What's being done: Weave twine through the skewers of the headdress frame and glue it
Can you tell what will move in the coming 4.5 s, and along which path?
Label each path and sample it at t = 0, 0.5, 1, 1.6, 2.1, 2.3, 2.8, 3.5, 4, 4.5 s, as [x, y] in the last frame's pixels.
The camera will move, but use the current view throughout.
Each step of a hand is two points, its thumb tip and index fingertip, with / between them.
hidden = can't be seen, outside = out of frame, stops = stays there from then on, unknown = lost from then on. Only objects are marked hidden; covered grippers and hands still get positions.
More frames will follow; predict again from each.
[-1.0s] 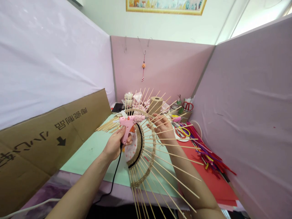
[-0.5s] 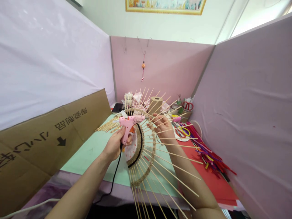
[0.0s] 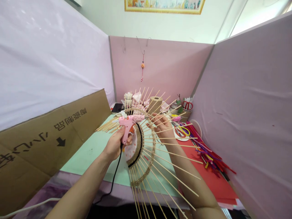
pink hot glue gun: [129, 124] [128, 124] [128, 124] [114, 127] [92, 149] [86, 143] stops
jute twine strand: hidden hidden hidden hidden hidden hidden [152, 122] [155, 129] [157, 133] [158, 135]
left hand: [126, 126]/[133, 131] [126, 126]/[132, 132] [126, 126]/[131, 133] [113, 132]/[113, 130] [96, 151]/[90, 145] [120, 135]/[117, 126] [136, 114]/[144, 108] [134, 118]/[147, 114] [135, 117]/[148, 117] [135, 119]/[147, 114]
right hand: [154, 118]/[156, 119] [154, 118]/[156, 119] [154, 118]/[156, 119] [155, 118]/[157, 120] [152, 119]/[155, 119] [152, 119]/[154, 119] [151, 121]/[152, 122] [150, 123]/[152, 124] [151, 126]/[152, 127] [152, 128]/[152, 129]

